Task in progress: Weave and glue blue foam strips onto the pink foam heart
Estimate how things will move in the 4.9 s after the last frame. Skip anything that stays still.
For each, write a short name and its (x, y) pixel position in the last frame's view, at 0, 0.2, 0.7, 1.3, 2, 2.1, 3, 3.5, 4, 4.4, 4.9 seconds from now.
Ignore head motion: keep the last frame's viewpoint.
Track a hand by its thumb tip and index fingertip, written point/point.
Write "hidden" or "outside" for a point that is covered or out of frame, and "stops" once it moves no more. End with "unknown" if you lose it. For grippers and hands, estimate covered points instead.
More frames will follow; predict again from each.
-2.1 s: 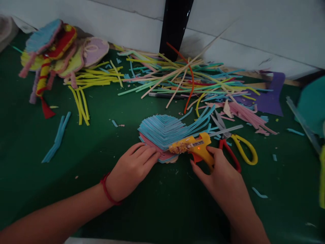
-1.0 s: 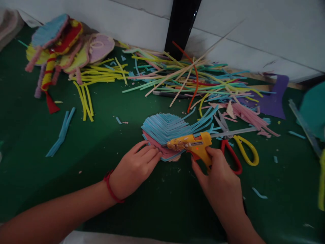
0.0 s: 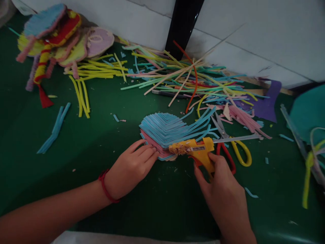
yellow hot glue gun: (199, 150) (201, 149) (206, 149) (213, 148) (215, 148) (218, 148) (224, 149) (177, 137) (170, 136) stops
left hand: (154, 158)/(159, 156) (154, 158)/(158, 156) (153, 157)/(157, 157) (153, 158)/(157, 157) (153, 157)/(158, 157) (153, 157)/(157, 157) (153, 161)/(160, 154) (145, 157)/(147, 143) stops
right hand: (199, 165)/(204, 157) (199, 164)/(206, 157) (202, 165)/(210, 157) (206, 163)/(218, 156) (210, 163)/(220, 156) (211, 163)/(222, 156) (212, 160)/(228, 158) (170, 153)/(180, 145) (167, 152)/(174, 144) (168, 153)/(173, 146) (167, 153)/(173, 147)

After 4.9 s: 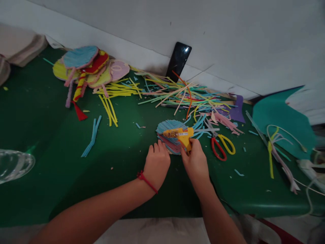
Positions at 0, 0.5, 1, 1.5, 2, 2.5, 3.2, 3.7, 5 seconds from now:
yellow hot glue gun: (183, 135) (185, 137) (188, 140) (192, 142) (195, 146) (198, 148) (231, 150) (250, 150) (240, 136)
left hand: (165, 152)/(163, 143) (164, 152)/(163, 143) (164, 153)/(163, 143) (165, 153)/(163, 143) (165, 153)/(164, 143) (164, 153)/(163, 143) (164, 151)/(164, 144) (165, 148)/(163, 149) (155, 132)/(155, 134)
right hand: (183, 146)/(185, 142) (185, 149)/(187, 144) (188, 152)/(190, 147) (192, 155)/(194, 150) (195, 158)/(197, 153) (198, 161)/(200, 155) (219, 158)/(233, 156) (238, 157)/(251, 156) (202, 134)/(202, 139)

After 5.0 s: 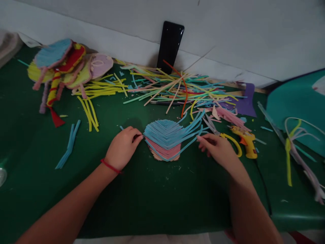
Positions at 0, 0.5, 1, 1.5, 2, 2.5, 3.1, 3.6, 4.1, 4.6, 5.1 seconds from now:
long V-shaped blue strip: (182, 150) (182, 150) (181, 150) (182, 148) (182, 143) stops
left hand: (141, 136)/(141, 138) (144, 139)/(144, 140) (145, 139)/(144, 140) (148, 138)/(147, 140) (147, 136)/(146, 136) (146, 135)/(146, 136) (169, 176)/(168, 153) (172, 177)/(170, 152) stops
right hand: (197, 137)/(198, 142) (192, 138)/(193, 141) (193, 138)/(195, 141) (198, 135)/(200, 140) (197, 133)/(200, 137) (196, 133)/(200, 136) (195, 132)/(199, 136) (195, 133)/(200, 136) (195, 138)/(198, 140) (182, 144)/(180, 144) (181, 144)/(180, 143)

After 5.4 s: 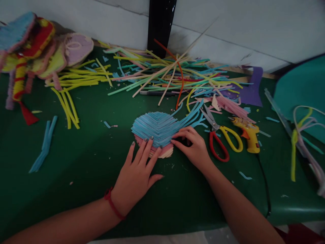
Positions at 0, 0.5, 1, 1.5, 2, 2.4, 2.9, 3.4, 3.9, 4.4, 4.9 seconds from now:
left hand: (164, 173)/(161, 149) (126, 129)/(127, 129) (129, 131)/(130, 130) (132, 131)/(131, 131) (131, 132)/(131, 131) (131, 130)/(131, 131) (143, 149)/(137, 130) (153, 161)/(140, 140) (156, 165)/(143, 141) (139, 146)/(131, 127) (130, 142)/(134, 131)
right hand: (173, 140)/(172, 138) (159, 158)/(151, 147) (153, 161)/(146, 145) stops

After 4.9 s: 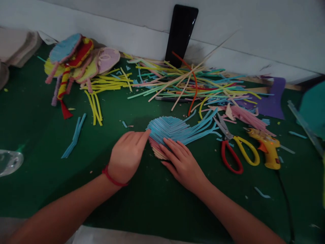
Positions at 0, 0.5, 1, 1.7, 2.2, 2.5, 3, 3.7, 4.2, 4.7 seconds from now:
left hand: (145, 141)/(149, 132) (162, 160)/(154, 140) (158, 156)/(147, 135) (160, 156)/(150, 134) (156, 157)/(158, 157) (162, 160)/(162, 148) (159, 156)/(149, 134) (168, 173)/(160, 151) (167, 166)/(161, 149) (165, 162)/(162, 147)

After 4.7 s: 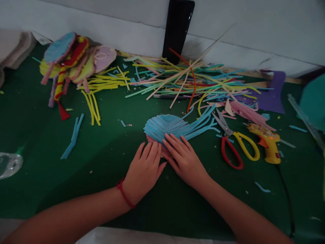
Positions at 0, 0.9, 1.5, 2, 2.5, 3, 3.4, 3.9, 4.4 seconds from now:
left hand: (164, 160)/(161, 145) (155, 149)/(157, 141) (157, 151)/(155, 155) (156, 144)/(156, 144) (139, 127)/(141, 127) (126, 117)/(125, 119) (126, 119)/(127, 117) (145, 128)/(143, 128) (144, 129)/(143, 128)
right hand: (168, 155)/(161, 141) (182, 149)/(176, 133) (179, 155)/(179, 156) (178, 157)/(176, 159) stops

